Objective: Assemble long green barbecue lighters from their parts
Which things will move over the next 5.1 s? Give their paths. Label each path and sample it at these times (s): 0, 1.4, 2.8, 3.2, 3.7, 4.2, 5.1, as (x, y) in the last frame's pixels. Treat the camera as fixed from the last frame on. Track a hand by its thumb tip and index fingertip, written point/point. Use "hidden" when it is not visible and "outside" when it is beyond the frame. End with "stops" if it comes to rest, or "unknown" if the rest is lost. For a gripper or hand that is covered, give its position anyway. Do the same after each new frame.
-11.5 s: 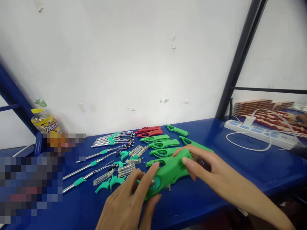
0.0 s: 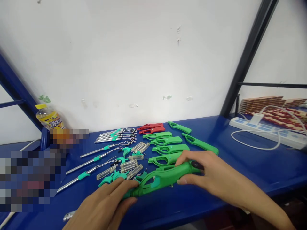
green lighter shell half: (164, 178) (173, 161) (140, 149) (133, 156) (139, 158) (143, 156) (143, 156)
green lighter shell half: (166, 183) (175, 166) (162, 163) (152, 168) (151, 169) (162, 162) (162, 161)
metal nozzle tube with wires and teal collar: (72, 215) (126, 188) (119, 179) (117, 173) (119, 174) (124, 172) (124, 173)
clear lighter fuel tank: hidden hidden (167, 154) (158, 160) (158, 162) (167, 153) (168, 153)
teal lighter trigger: (154, 183) (158, 169) (147, 170) (138, 176) (137, 177) (149, 168) (148, 169)
black-handled screwdriver: (197, 166) hidden hidden (172, 169) (172, 168) (177, 165) (185, 160)
left hand: (132, 193)/(138, 183) (128, 186)/(148, 169) (125, 169)/(129, 165) (115, 172)/(123, 170) (117, 176)/(122, 167) (136, 171)/(140, 170) (137, 168)/(141, 168)
right hand: (176, 186)/(177, 174) (186, 150)/(178, 145) (167, 156)/(164, 152) (156, 164)/(154, 158) (157, 165)/(156, 160) (167, 153)/(166, 152) (167, 152)/(168, 152)

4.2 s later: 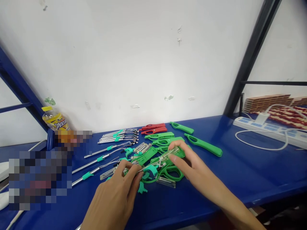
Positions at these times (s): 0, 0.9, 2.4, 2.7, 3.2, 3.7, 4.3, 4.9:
green lighter shell half: (164, 164) (164, 162) (169, 152) (170, 149) (169, 151) (170, 151) (170, 152) (170, 155)
metal nozzle tube with wires and teal collar: (127, 173) (127, 174) (126, 165) (123, 169) (122, 175) (125, 180) (128, 179) (122, 175)
clear lighter fuel tank: (169, 154) (170, 154) (180, 145) (181, 142) (180, 143) (182, 144) (181, 145) (181, 148)
teal lighter trigger: (151, 169) (150, 170) (146, 174) (143, 171) (145, 173) (146, 178) (146, 178) (148, 180)
black-handled screwdriver: (179, 167) (188, 161) hidden hidden (197, 151) (200, 153) stops
left hand: (138, 172)/(143, 171) (140, 169)/(144, 169) (133, 165)/(140, 169) (130, 164)/(135, 168) (134, 168)/(137, 170) (136, 172)/(140, 173) (136, 175)/(142, 173) (137, 175)/(143, 177)
right hand: (169, 154)/(168, 153) (169, 153)/(170, 153) (179, 141)/(180, 143) (180, 141)/(181, 141) (179, 141)/(179, 142) (182, 141)/(181, 143) (183, 142)/(180, 144) (181, 144)/(179, 147)

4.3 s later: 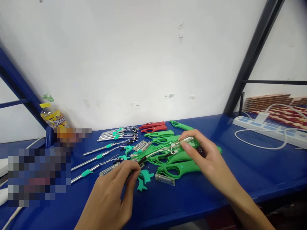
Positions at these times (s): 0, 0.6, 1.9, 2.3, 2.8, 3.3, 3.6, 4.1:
green lighter shell half: (170, 150) (171, 153) (166, 157) (167, 157) (157, 163) (152, 167) (147, 169) (149, 168)
metal nozzle tube with wires and teal collar: (128, 177) (122, 173) (130, 174) (135, 176) (124, 172) (118, 169) (113, 168) (115, 171)
clear lighter fuel tank: (182, 144) (182, 146) (176, 150) (176, 150) (167, 154) (162, 160) (158, 165) (160, 162)
teal lighter trigger: (146, 176) (148, 178) (153, 183) (153, 181) hidden hidden hidden hidden
black-handled screwdriver: (201, 151) (201, 153) (195, 157) (193, 157) (183, 160) (181, 167) (176, 173) (180, 169)
left hand: (136, 173)/(142, 171) (136, 173)/(143, 175) (140, 177)/(148, 180) (141, 174)/(147, 177) (130, 160)/(131, 162) (122, 162)/(124, 161) (115, 162)/(117, 162) (123, 160)/(125, 160)
right hand: (183, 141)/(181, 143) (181, 143)/(180, 145) (176, 148)/(174, 150) (174, 148)/(172, 148) (166, 153)/(164, 154) (161, 162)/(157, 158) (157, 169)/(151, 163) (160, 164)/(154, 160)

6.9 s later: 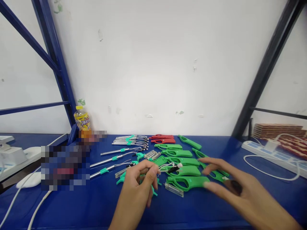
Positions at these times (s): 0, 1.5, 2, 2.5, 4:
metal nozzle tube with wires and teal collar: (143, 177) (178, 193) (176, 192) (172, 202) (168, 181)
black-handled screwdriver: hidden (213, 175) (208, 178) (205, 182) (210, 179)
left hand: (159, 162)/(157, 178) (190, 186)/(193, 192) (186, 186)/(181, 183) (180, 190)/(183, 184) (176, 178)/(181, 170)

